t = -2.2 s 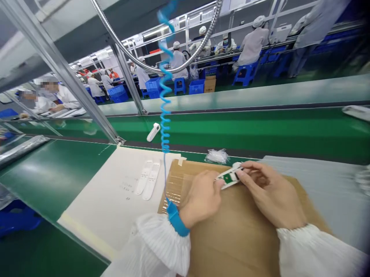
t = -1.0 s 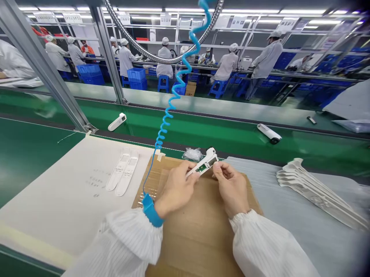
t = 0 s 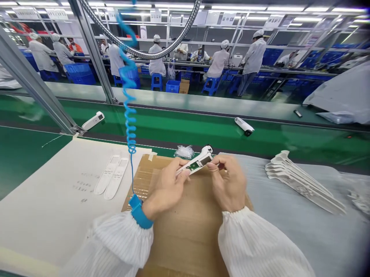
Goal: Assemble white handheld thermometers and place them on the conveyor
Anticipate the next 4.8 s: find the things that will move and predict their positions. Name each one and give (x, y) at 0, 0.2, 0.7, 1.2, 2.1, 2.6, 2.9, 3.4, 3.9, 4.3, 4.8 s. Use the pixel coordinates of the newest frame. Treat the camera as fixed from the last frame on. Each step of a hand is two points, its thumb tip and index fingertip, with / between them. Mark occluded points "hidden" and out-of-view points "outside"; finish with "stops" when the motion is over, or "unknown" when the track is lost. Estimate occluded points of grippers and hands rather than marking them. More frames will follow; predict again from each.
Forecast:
white thermometer body with green circuit board: (196, 163) (198, 162) (198, 163) (195, 167) (189, 168) (194, 167) (184, 160) (176, 156) (180, 157) (179, 165) (180, 158)
white thermometer body with black tip: (244, 126) (244, 126) (244, 126) (244, 126) (244, 126) (244, 126) (244, 126) (244, 126) (159, 115) (142, 154) (142, 154)
left hand: (188, 171)/(192, 169) (191, 170)/(194, 168) (197, 173)/(197, 168) (201, 171)/(200, 175) (187, 172)/(192, 174) (187, 173)/(193, 169) (182, 164)/(186, 171) (172, 159)/(177, 162) (178, 164)/(181, 164) (181, 163)/(184, 169) (189, 160)/(187, 162)
right hand: (210, 161)/(210, 167) (206, 164)/(209, 155) (202, 167)/(200, 160) (200, 167)/(202, 164) (202, 166)/(201, 174) (205, 163)/(203, 168) (205, 166)/(203, 173) (205, 136)/(204, 133) (168, 124)/(170, 125) (158, 145)/(154, 143) (196, 157)/(195, 158)

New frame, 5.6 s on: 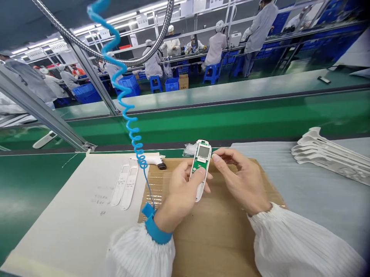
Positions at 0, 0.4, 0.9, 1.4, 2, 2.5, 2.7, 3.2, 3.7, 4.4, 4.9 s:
white thermometer body with green circuit board: (201, 165) (201, 160) (204, 158) (205, 158) (205, 160) (204, 161) (204, 160) (204, 160) (205, 162) (205, 164) (202, 163)
left hand: (208, 167)/(205, 165) (200, 169)/(203, 163) (195, 168)/(202, 159) (191, 170)/(197, 161) (194, 172)/(200, 165) (194, 173)/(199, 165) (193, 173)/(199, 165) (194, 173)/(199, 166) (194, 174)/(199, 170) (195, 175)/(200, 173) (193, 172)/(199, 165)
right hand: (214, 156)/(212, 157) (214, 157)/(216, 159) (216, 158)/(219, 158) (220, 155)/(218, 158) (218, 156)/(218, 158) (215, 159)/(216, 164) (217, 157)/(218, 158) (223, 156)/(217, 162) (223, 156)/(217, 161) (221, 155)/(215, 161) (217, 158)/(216, 164)

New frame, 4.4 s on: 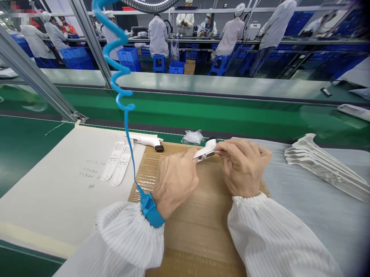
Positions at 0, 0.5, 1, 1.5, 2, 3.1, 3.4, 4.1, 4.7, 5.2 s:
white thermometer body with green circuit board: (205, 151) (201, 150) (201, 153) (201, 154) (205, 150) (204, 146) (207, 143) (212, 146) stops
left hand: (193, 160)/(198, 159) (191, 157)/(197, 151) (194, 161)/(199, 157) (209, 157)/(207, 166) (211, 154)/(210, 165) (200, 155)/(206, 157) (197, 155)/(204, 148) (194, 157)/(201, 147) stops
right hand: (224, 145)/(216, 150) (220, 146)/(216, 152) (221, 147)/(213, 155) (216, 146)/(216, 150) (217, 145)/(217, 150) (211, 146)/(208, 160) (213, 145)/(204, 152) (214, 149)/(200, 151) (214, 148)/(203, 150) (217, 144)/(201, 148)

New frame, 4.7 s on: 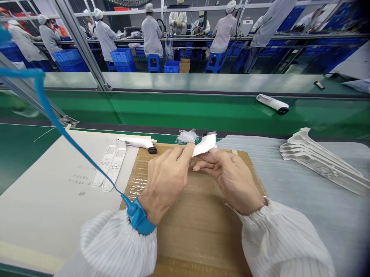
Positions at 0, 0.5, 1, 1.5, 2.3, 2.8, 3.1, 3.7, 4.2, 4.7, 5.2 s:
white thermometer body with green circuit board: (204, 145) (205, 144) (203, 146) (201, 145) (200, 147) (199, 149) (198, 149) (195, 151) (177, 141) (174, 141) (167, 139)
white thermometer body with black tip: (272, 103) (272, 103) (272, 103) (272, 103) hidden hidden (115, 178) (122, 176) stops

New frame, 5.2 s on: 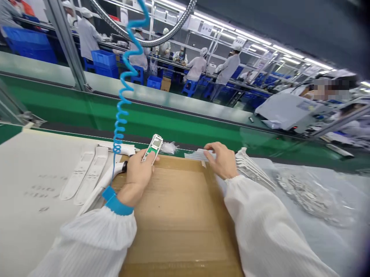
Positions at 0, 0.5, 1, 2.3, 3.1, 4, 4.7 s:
white thermometer body with green circuit board: (153, 149) (160, 153) (160, 152) (197, 162) (171, 161) (56, 101) (56, 101)
white thermometer body with black tip: (104, 183) (104, 183) (104, 183) (104, 183) (104, 183) (104, 183) (184, 153)
white plastic thermometer cover: hidden (256, 168) (181, 158) (198, 166) (171, 163) (56, 100) (56, 100)
left hand: (156, 153)/(157, 157) (164, 154)/(165, 160) (171, 153)/(167, 158) (194, 185)/(187, 168) (184, 165)/(183, 154) (126, 134)/(115, 138) (179, 159)/(179, 156)
right hand: (206, 152)/(206, 150) (243, 169)/(248, 174) (187, 149)/(190, 140) (200, 148)/(193, 156) (179, 157)/(174, 154) (182, 153)/(179, 154) (185, 151)/(178, 153)

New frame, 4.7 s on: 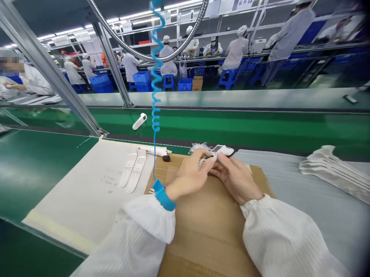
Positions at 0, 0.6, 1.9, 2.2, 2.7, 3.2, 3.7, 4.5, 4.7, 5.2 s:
white thermometer body with black tip: (216, 154) (202, 163) (193, 151) (192, 150) (194, 144) (209, 152) (233, 172) (196, 163) (194, 163) (206, 161)
white plastic thermometer cover: hidden hidden (338, 163) (213, 157) (210, 158) (210, 157) (234, 177) (197, 164) (195, 164) (206, 159)
left hand: (211, 160)/(211, 157) (202, 168)/(206, 163) (200, 155)/(197, 153) (202, 153)/(197, 154) (188, 148)/(195, 150) (208, 162)/(206, 155) (231, 188)/(223, 171) (216, 166)/(211, 151) (216, 165)/(216, 156) (204, 158)/(202, 157)
right hand: (217, 152)/(210, 153) (217, 158)/(214, 160) (323, 169)/(333, 173) (215, 147)/(221, 138) (218, 154)/(214, 149) (217, 156)/(213, 149) (236, 150)/(235, 162) (215, 152)/(205, 155) (213, 156)/(207, 160) (227, 147)/(211, 151)

